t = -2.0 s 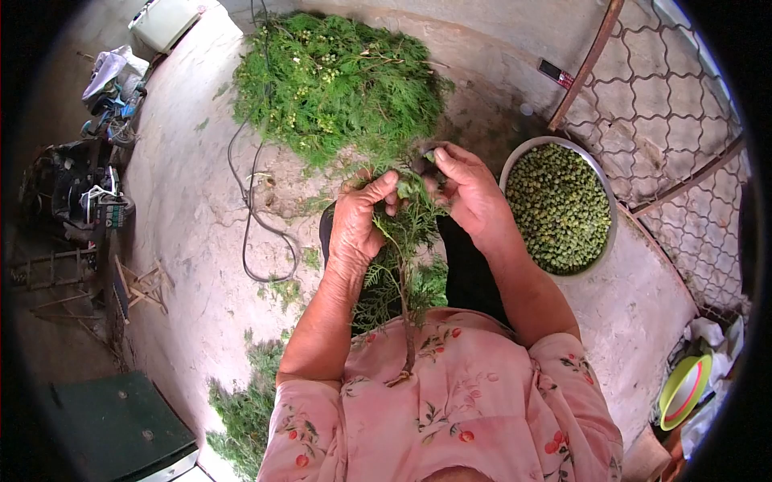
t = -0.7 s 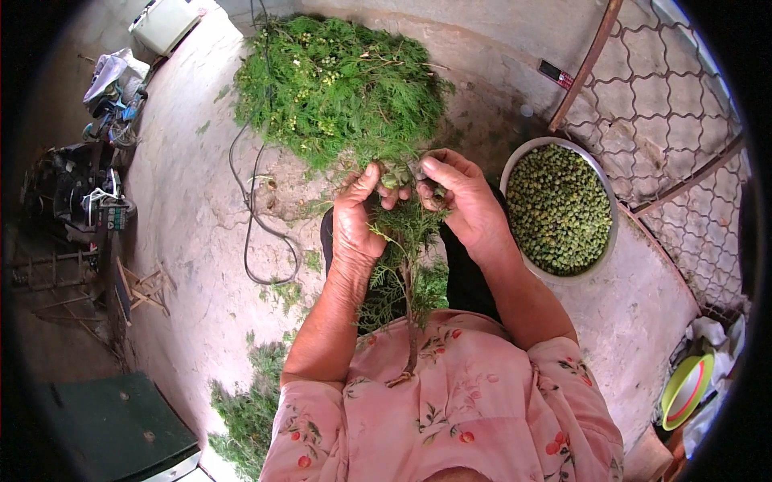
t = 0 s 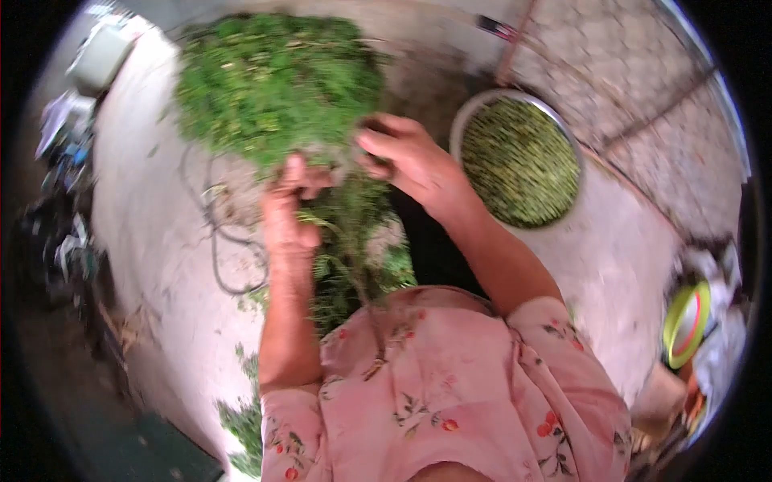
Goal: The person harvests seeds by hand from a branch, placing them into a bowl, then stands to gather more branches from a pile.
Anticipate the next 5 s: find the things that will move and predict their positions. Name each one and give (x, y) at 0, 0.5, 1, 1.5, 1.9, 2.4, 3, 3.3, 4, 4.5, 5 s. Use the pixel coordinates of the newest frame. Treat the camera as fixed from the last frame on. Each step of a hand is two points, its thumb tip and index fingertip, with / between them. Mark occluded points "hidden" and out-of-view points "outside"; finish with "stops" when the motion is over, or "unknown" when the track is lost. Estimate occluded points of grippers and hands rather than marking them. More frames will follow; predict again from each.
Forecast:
leafy cypress branch: (352, 241) (335, 205) (321, 217) (315, 191) (320, 149) (363, 146) (353, 141) (336, 160) (335, 223) stops
left hand: (298, 158)/(302, 171) (243, 148)/(260, 149) (214, 130)/(238, 147) (205, 145)/(219, 159) (197, 158)/(220, 136) (338, 177)/(335, 165) (303, 144)/(290, 135) (274, 144)/(266, 142) (322, 180)/(323, 176) (332, 196)/(335, 189) (325, 192)/(322, 199)
right hand: (362, 136)/(356, 135) (531, 160)/(531, 159) (550, 131)/(543, 130) (323, 137)/(308, 147) (328, 77)/(313, 84) (354, 91)/(318, 82) (344, 115)/(335, 112) (409, 112)/(399, 110) (332, 187)/(328, 171) (324, 188)/(326, 176) (335, 155)/(337, 164)

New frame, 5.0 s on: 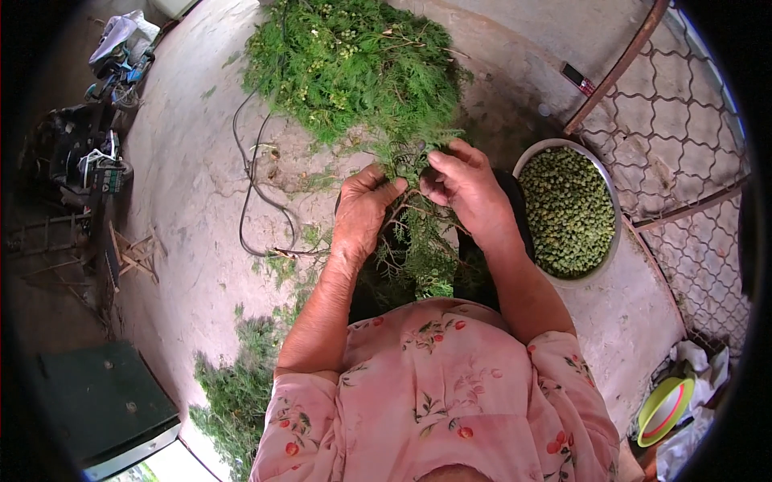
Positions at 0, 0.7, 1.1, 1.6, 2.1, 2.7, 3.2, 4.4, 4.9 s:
leafy cypress branch: (413, 217) (413, 216) (415, 226) (415, 216) (410, 222) (411, 231) (412, 236) (393, 238) (392, 239)
left hand: (405, 182)/(401, 188) (401, 185)/(389, 194) (400, 186)/(399, 185) (401, 179)/(403, 174) (399, 179)/(400, 169) (401, 186)/(393, 194) (400, 192)/(387, 199) (405, 196)/(397, 187) (380, 205)/(368, 194)
right hand: (432, 151)/(429, 160) (458, 143)/(447, 133) (413, 180)/(412, 164) (453, 139)/(447, 138) (407, 188)/(413, 168) (424, 171)/(420, 161) (399, 185)/(407, 172) (421, 158)/(416, 168) (565, 187)/(571, 184)

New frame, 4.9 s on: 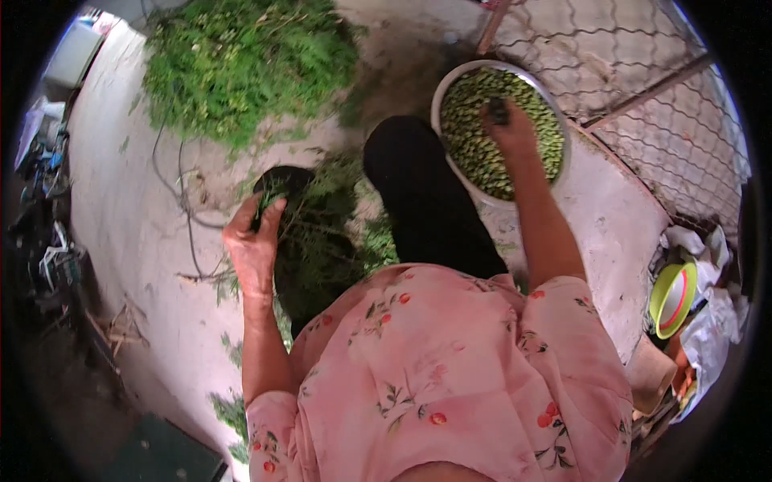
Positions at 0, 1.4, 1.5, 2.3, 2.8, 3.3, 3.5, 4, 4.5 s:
leafy cypress branch: (308, 229) (297, 249) (300, 245) (293, 253) (294, 242) (299, 247) (300, 248) (302, 244) (303, 250)
left hand: (282, 199)/(268, 193) (263, 216)/(251, 198) (277, 209)/(269, 191) (271, 211)/(268, 193) (249, 203)/(251, 191) (256, 209)/(263, 202) (260, 210)/(267, 202) (260, 217)/(267, 211) (255, 212)/(264, 208)
right hand: (491, 108)/(498, 104) (294, 199)/(282, 182) (293, 199)/(280, 181) (279, 195)/(267, 184) (289, 145)/(279, 142) (269, 185)/(261, 166) (267, 198)/(266, 174) (305, 147)/(295, 147) (281, 201)/(270, 188)

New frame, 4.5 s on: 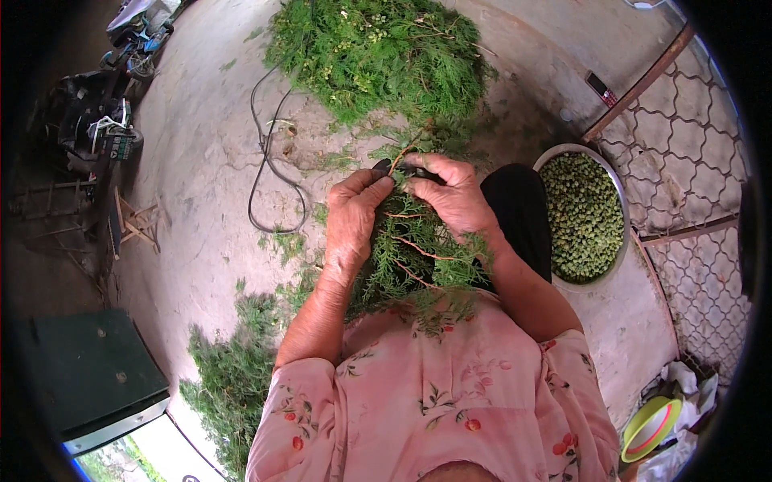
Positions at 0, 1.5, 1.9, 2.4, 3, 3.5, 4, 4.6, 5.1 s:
leafy cypress branch: (410, 235) (351, 220) (358, 203) (378, 204) (372, 214) (369, 210) (361, 205) (329, 212) (355, 194)
handful of green seed cones: hidden hidden hidden hidden hidden (405, 198) (420, 191) (438, 183) (560, 197)
left hand: (387, 181)/(392, 183) (321, 171)/(315, 154) (333, 153)/(327, 152) (336, 149)/(345, 162) (335, 147)/(344, 176) (323, 149)/(336, 164) (313, 147)/(325, 162) (285, 153)/(302, 165) (315, 147)/(325, 168)
right hand: (410, 184)/(404, 170) (569, 168)/(563, 163) (606, 212)/(618, 207) (477, 146)/(470, 139) (384, 221)/(376, 192) (396, 209)/(400, 188) (399, 231)/(397, 212) (445, 200)/(423, 158) (572, 185)/(559, 181)

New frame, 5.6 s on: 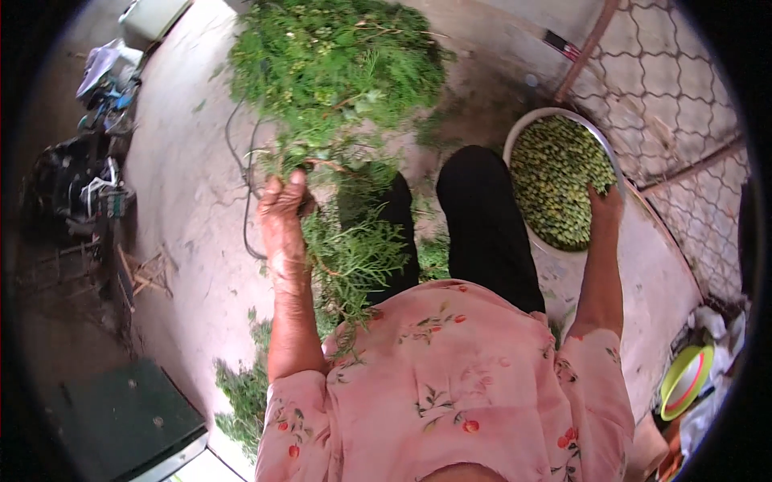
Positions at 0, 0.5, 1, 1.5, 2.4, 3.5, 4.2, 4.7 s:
leafy cypress branch: (350, 217) (349, 230) (347, 236) (365, 232) (360, 232) (360, 233) (361, 252) (372, 251)
left hand: (300, 167)/(296, 191) (314, 183)/(308, 210) (312, 195)/(311, 210) (341, 198)/(342, 209) (333, 188)/(319, 198) (337, 192)/(316, 217) (348, 219)/(343, 219) (362, 225)/(348, 233)
right hand: (593, 182)/(603, 178) (358, 181)/(359, 162) (380, 149)/(380, 145) (346, 182)/(348, 171) (353, 185)/(354, 180) (381, 178)/(389, 175) (370, 189)/(356, 171) (372, 193)/(366, 182)

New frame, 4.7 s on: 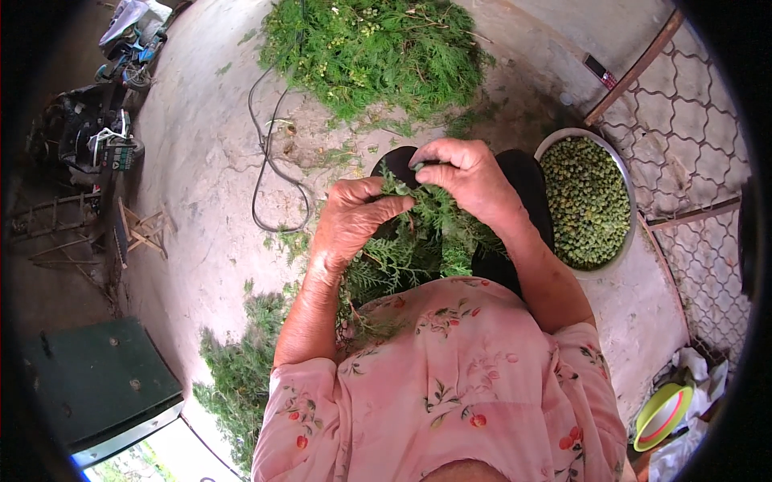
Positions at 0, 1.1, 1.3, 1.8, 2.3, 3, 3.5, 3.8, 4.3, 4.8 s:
leafy cypress branch: (410, 235) (409, 235) (410, 235) (394, 204) (396, 207) (394, 202) (384, 209) (393, 202) (400, 205) (405, 204)
handful of green seed cones: hidden (435, 160) (455, 140) (492, 187) (550, 194) (588, 201) hidden hidden hidden hidden
left hand: (404, 207)/(389, 212) (405, 195)/(387, 200) (406, 193)/(390, 198) (362, 163)/(368, 166) (380, 167)/(377, 173) (364, 171)/(355, 167) (354, 157)/(354, 157) (357, 157)/(351, 150) (386, 179)/(381, 173) (380, 176)/(370, 164)
right hand: (420, 175)/(415, 163) (432, 144)/(423, 143) (463, 118)/(450, 115) (472, 161)/(465, 158) (399, 158)/(400, 165) (590, 189)/(585, 186) (602, 186)/(600, 185) (447, 151)/(439, 147) (415, 175)/(409, 169) (424, 168)/(412, 157)

